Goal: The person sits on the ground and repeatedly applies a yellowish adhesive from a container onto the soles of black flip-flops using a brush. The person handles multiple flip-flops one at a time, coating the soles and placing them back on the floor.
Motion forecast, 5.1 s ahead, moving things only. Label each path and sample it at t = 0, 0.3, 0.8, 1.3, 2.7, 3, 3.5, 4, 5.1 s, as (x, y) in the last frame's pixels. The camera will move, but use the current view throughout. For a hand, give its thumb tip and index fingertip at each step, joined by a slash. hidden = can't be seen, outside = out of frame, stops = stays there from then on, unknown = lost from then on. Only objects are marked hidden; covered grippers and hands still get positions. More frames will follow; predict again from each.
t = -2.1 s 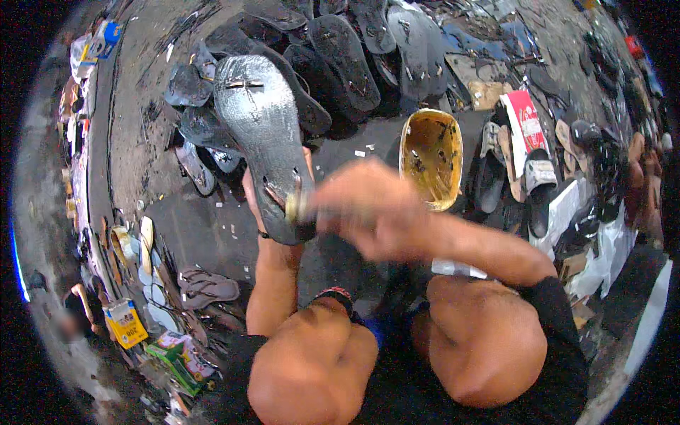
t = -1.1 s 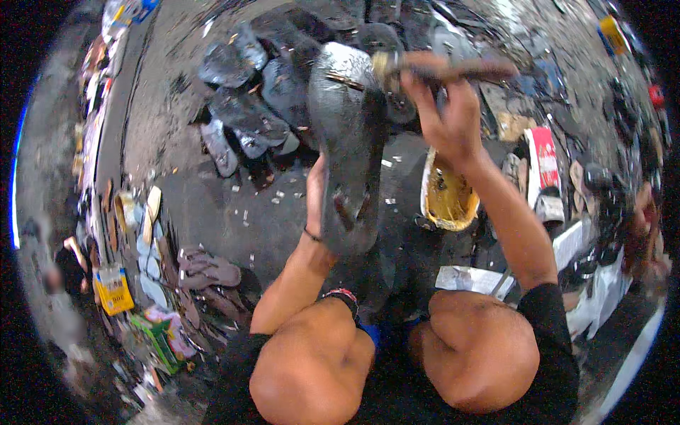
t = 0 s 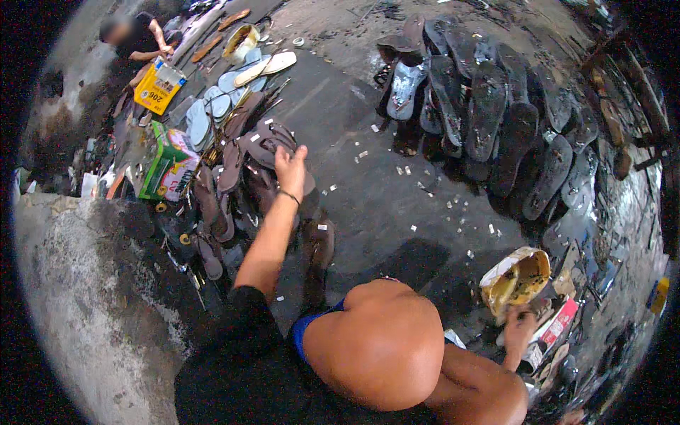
wooden-handled glue brush: (521, 317) (505, 337) (550, 246) (547, 225) (540, 308) (524, 323) (549, 236) (521, 251) (527, 265)
dark flip-flop with black sole: (278, 154) (413, 184) (465, 231) (492, 214) (447, 212) (458, 202) (526, 197) (522, 166) (503, 113)
left hand: (314, 145)/(303, 143) (390, 217)/(387, 191) (470, 191)/(479, 200) (475, 171)/(501, 190) (430, 180)/(440, 185) (438, 180)/(449, 188) (495, 169)/(505, 176) (492, 179)/(502, 164) (461, 106)/(466, 101)
right hand: (522, 307)/(527, 306) (496, 334)/(498, 332) (533, 239)/(540, 226) (532, 228)/(541, 219) (526, 296)/(529, 293) (514, 318)/(524, 312) (539, 239)/(547, 225) (502, 264)/(519, 244) (494, 271)/(499, 257)

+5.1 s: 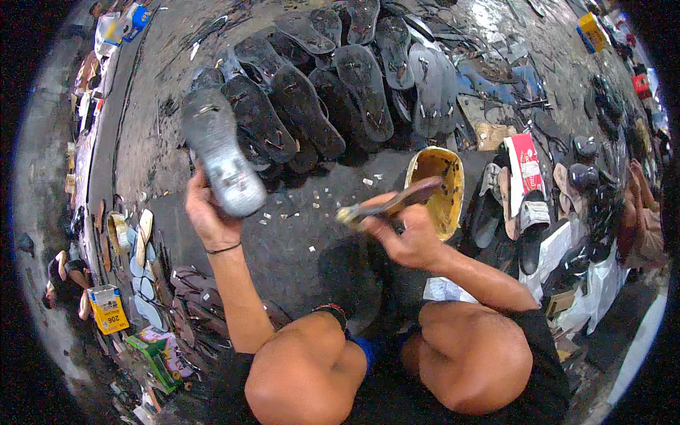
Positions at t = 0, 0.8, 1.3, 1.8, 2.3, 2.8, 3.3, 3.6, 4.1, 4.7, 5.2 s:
wooden-handled glue brush: (391, 203) (466, 174) (477, 233) (392, 186) (346, 149) (360, 111) (439, 183) (460, 246) (466, 186) (357, 173) (338, 265)
dark flip-flop with black sole: (221, 149) (336, 92) stops
dark flip-flop with black sole: (194, 280) (194, 280) (225, 242) (324, 224) (300, 215) (299, 225) (299, 253) (292, 238) (283, 204) (315, 161) (267, 161)
left hand: (214, 169)/(218, 156) (259, 269)/(256, 262) (251, 262)/(236, 253) (302, 201)/(317, 191) (270, 200)/(291, 178) (273, 200)/(287, 186) (267, 233)/(285, 227) (264, 233)/(285, 229) (255, 209)/(277, 205) (278, 169)/(306, 161) (253, 168)/(270, 156)
right hand: (363, 246)/(354, 231) (458, 178)/(469, 169) (469, 240)/(470, 232) (362, 205)/(359, 181) (339, 173)/(335, 158) (339, 142)/(335, 124) (437, 185)/(443, 176) (452, 252)/(450, 240) (442, 193)/(450, 188) (339, 204)/(331, 181) (339, 276)/(318, 261)

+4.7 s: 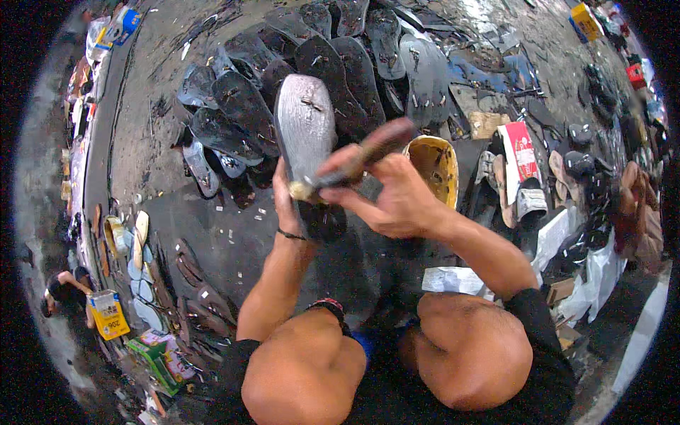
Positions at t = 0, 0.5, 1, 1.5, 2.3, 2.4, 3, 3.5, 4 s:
wooden-handled glue brush: (351, 163) (335, 256) (318, 228) (347, 276) (439, 189) (472, 174) (476, 223) (420, 162) (352, 106)
dark flip-flop with black sole: (309, 154) (262, 156) (316, 137) (282, 159) (271, 34) stops
dark flip-flop with black sole: (188, 262) (188, 262) (188, 262) (188, 262) (188, 262) (188, 262) (186, 248) (313, 216) (305, 213)
left hand: (273, 163)/(301, 155) (247, 164)/(264, 151) (268, 179)/(286, 166) (246, 172)/(270, 159) (240, 75)/(249, 66) (258, 112)/(267, 103) (210, 253)/(197, 251) (337, 213)/(324, 190) (269, 190)/(293, 172)
right hand: (334, 195)/(325, 172) (336, 268)/(314, 252) (316, 217)/(289, 206) (334, 269)/(303, 256) (431, 195)/(431, 187) (448, 183)/(450, 177) (468, 229)/(473, 223) (408, 168)/(399, 153) (340, 129)/(336, 116)

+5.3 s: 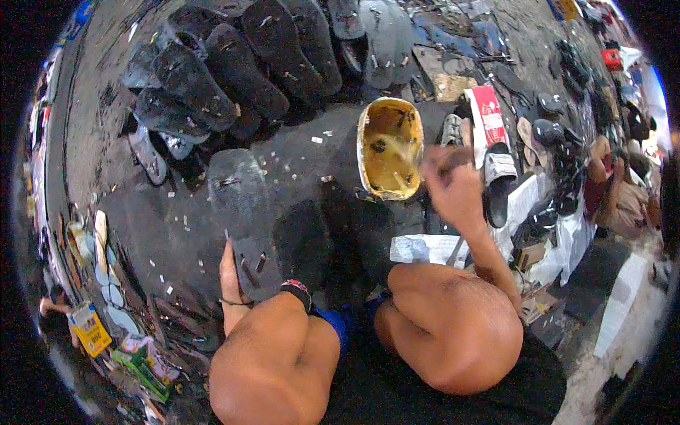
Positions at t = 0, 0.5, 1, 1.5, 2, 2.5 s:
wooden-handled glue brush: (444, 159) (290, 132) (294, 247) (345, 103) (420, 159) (433, 162)
dark flip-flop with black sole: (242, 218) (244, 126) (213, 123) (267, 123) outside outside
left hand: (229, 248)/(255, 238) (229, 146)/(259, 134) (196, 148)/(227, 131) (233, 133)/(262, 124) (249, 10)/outside (241, 217)/(222, 202)
right hand: (427, 178)/(431, 170) (275, 155)/(266, 136) (294, 241)/(263, 227) (298, 159)/(288, 138) (387, 172)/(389, 159) (412, 170)/(417, 161)

